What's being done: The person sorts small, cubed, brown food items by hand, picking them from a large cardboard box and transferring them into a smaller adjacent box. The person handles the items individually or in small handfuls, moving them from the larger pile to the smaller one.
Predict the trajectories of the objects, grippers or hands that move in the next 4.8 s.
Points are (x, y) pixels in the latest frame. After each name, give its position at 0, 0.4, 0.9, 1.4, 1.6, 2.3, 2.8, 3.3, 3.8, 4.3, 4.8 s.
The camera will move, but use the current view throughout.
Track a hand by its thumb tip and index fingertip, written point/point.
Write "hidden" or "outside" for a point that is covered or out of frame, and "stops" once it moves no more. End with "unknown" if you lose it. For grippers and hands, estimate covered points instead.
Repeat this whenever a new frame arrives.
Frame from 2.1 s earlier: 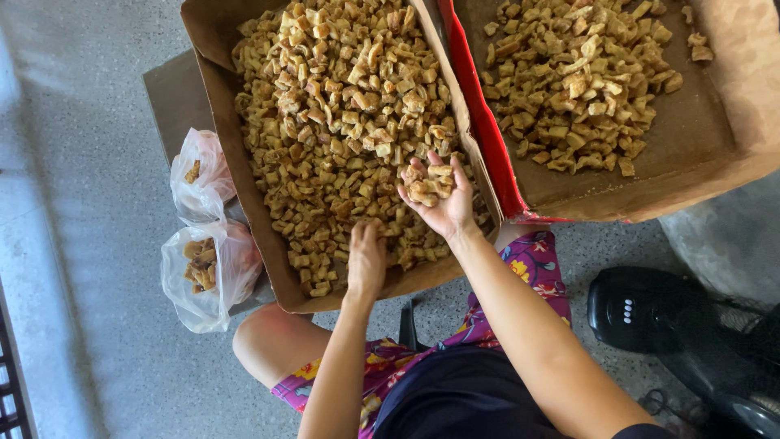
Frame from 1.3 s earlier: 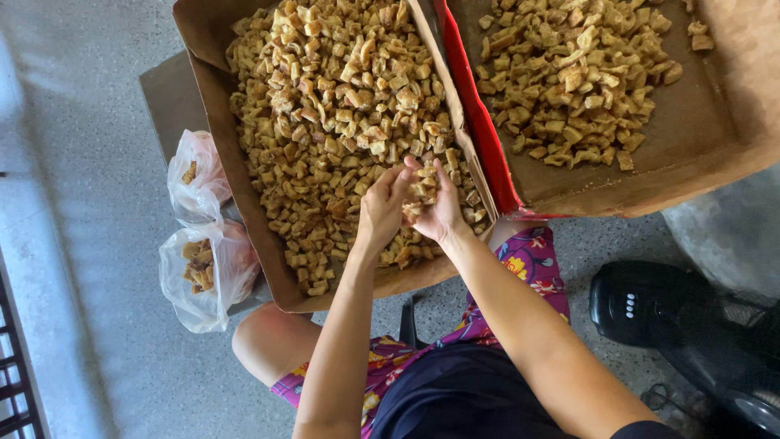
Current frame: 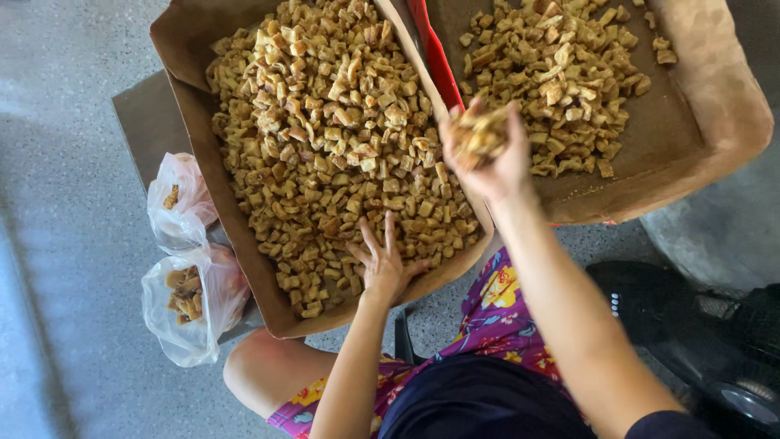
handful of brown food cubes: (479, 135) (576, 8) hidden hidden hidden hidden hidden hidden hidden hidden hidden
left hand: (431, 265)/(389, 215) (423, 260)/(393, 217) (396, 250)/(380, 220) (405, 224)/(419, 201) (380, 197)/(379, 175) (391, 261)/(379, 237) (414, 190)/(425, 193) (368, 197)/(364, 184) (400, 259)/(378, 234) (376, 205)/(383, 208) (396, 209)/(401, 166)
right hand: (509, 102)/(479, 105) outside (434, 171)/(424, 175) (426, 178)/(399, 185) (426, 176)/(398, 184) (444, 171)/(421, 174) (440, 174)/(405, 179) (435, 175)/(407, 173) (448, 170)/(420, 169) (445, 171)/(411, 173) (437, 174)/(404, 175)

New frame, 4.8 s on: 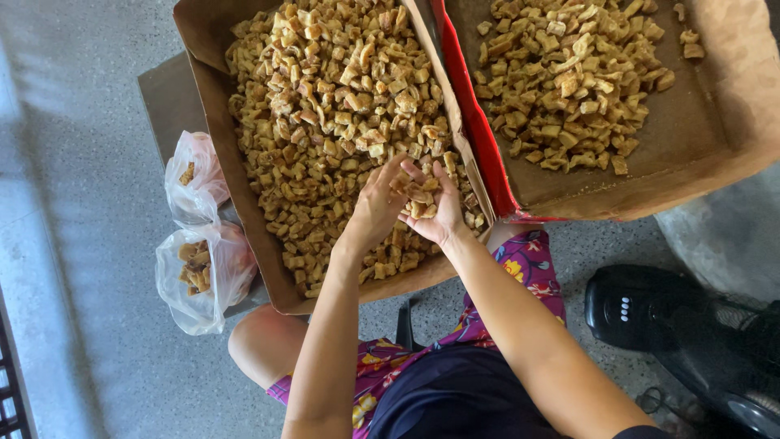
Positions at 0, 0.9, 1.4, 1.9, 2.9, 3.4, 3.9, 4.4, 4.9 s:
handful of brown food cubes: (418, 196) (414, 207) (415, 200) (440, 181) hidden hidden hidden hidden hidden
handful of brown food cubes: hidden hidden hidden hidden (377, 205) (383, 207) (402, 210) stops
left hand: (395, 195)/(402, 153) (395, 188)/(399, 179) (398, 179)/(395, 172) (383, 249)/(371, 231) (375, 211)/(366, 201) (368, 210)/(371, 201) (402, 220)/(391, 202) (392, 219)/(405, 207) (403, 224)/(396, 215)
right hand: (439, 163)/(406, 163) (416, 179)/(403, 184) (425, 175)/(403, 169) (455, 147)/(441, 156) (391, 191)/(380, 196) (406, 193)/(390, 192) (417, 176)/(395, 185) stops

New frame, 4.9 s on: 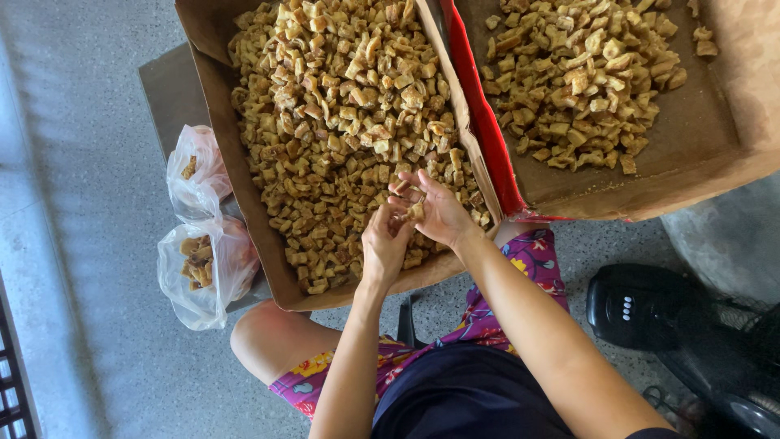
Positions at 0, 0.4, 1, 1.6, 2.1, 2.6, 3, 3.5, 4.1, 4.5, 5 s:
handful of brown food cubes: (407, 206) (402, 203) (399, 199) (411, 208) (414, 204) (418, 206) (417, 204) (439, 189) (433, 189) (419, 200) (400, 204)
left hand: (408, 221)/(402, 212) (398, 215)/(391, 196) (390, 212)/(391, 205) (400, 212)/(390, 187) (398, 203)/(390, 183) (359, 220)/(364, 219) (181, 266)/(172, 268) (290, 150)/(255, 129) (363, 199)/(330, 163) (404, 203)/(411, 185) (384, 191)/(378, 202)
right hand: (425, 171)/(400, 176) (406, 194)/(396, 173) (410, 202)/(394, 175) (424, 171)/(392, 181) (422, 174)/(396, 185) (414, 182)/(403, 174) (415, 184)/(412, 173) (448, 161)/(429, 169) (444, 160)/(427, 166) (433, 166)/(413, 168) (407, 194)/(392, 182)

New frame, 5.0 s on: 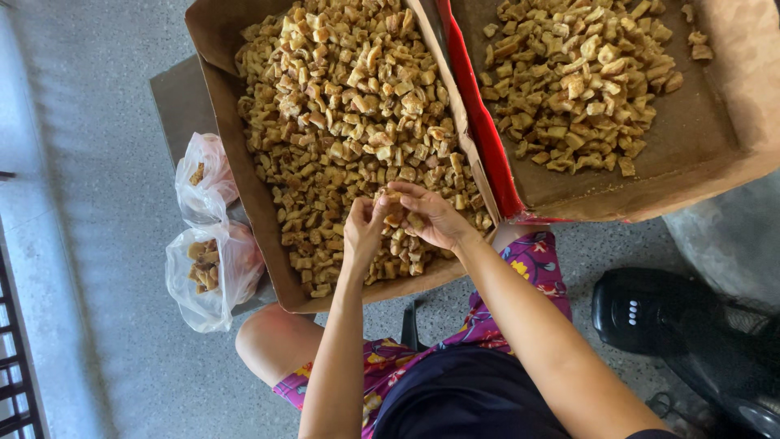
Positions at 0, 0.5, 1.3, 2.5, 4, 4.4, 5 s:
handful of brown food cubes: (400, 210) (398, 209) (398, 206) (402, 215) (415, 206) (414, 203) (407, 208)
left hand: (384, 198)/(378, 209) (388, 202)/(383, 200) (374, 203)/(380, 200) (387, 201)/(390, 200) (185, 287)/(174, 281) (256, 236)/(237, 225) (390, 208)/(387, 192)
right hand: (406, 200)/(392, 189) (402, 201)/(391, 195) (401, 208)/(390, 199) (402, 210)/(396, 212) (420, 185)/(405, 185) (420, 185)/(407, 184) (417, 188)/(409, 191)

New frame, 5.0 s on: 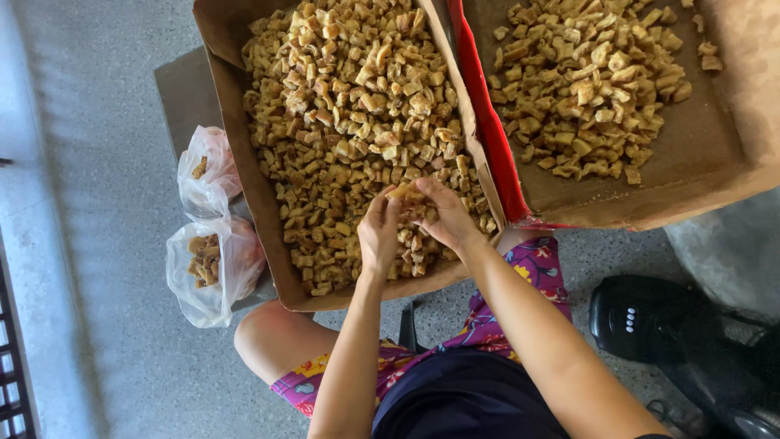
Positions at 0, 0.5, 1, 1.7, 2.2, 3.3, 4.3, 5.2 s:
handful of brown food cubes: (412, 202) (414, 202) (429, 197) (444, 188) (437, 192) (424, 199) (418, 205) (411, 210)
left hand: (395, 202)/(392, 186) (412, 199)/(403, 192) (405, 198)/(401, 185) (412, 229)/(399, 199) (384, 190)/(381, 176) (411, 196)/(407, 185) (395, 196)/(401, 187) (399, 190)/(398, 185)
right hand: (422, 183)/(414, 186) (421, 183)/(407, 187) (442, 174)/(423, 172) (460, 165)/(444, 161) (467, 160)/(431, 157) (429, 178)/(414, 173) (421, 184)/(407, 199) (414, 190)/(403, 197)

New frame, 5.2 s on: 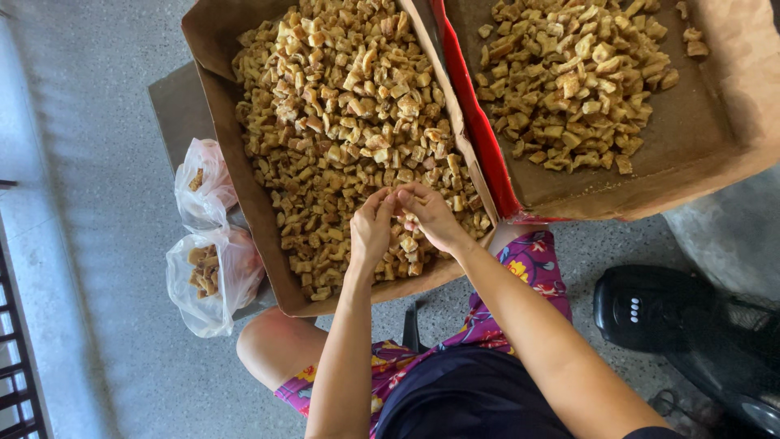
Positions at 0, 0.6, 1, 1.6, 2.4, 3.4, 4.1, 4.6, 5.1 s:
handful of brown food cubes: (402, 213) (400, 212) (399, 218) (400, 225) (396, 226) (425, 200) (421, 206) (403, 210) (409, 211)
left hand: (389, 195)/(388, 189) (377, 196)/(384, 183) (377, 198)/(382, 207) (378, 193)/(388, 209) (384, 193)/(389, 212) (397, 195)/(396, 194) (373, 190)/(381, 175) (360, 193)/(371, 184) (381, 193)/(391, 204)
right hand: (403, 194)/(393, 201) (404, 191)/(392, 209) (398, 197)/(393, 217) (394, 206)/(391, 229) (391, 210)/(388, 233) (441, 170)/(418, 170) (437, 170)/(405, 182) (416, 187)/(404, 201) (412, 188)/(398, 200)

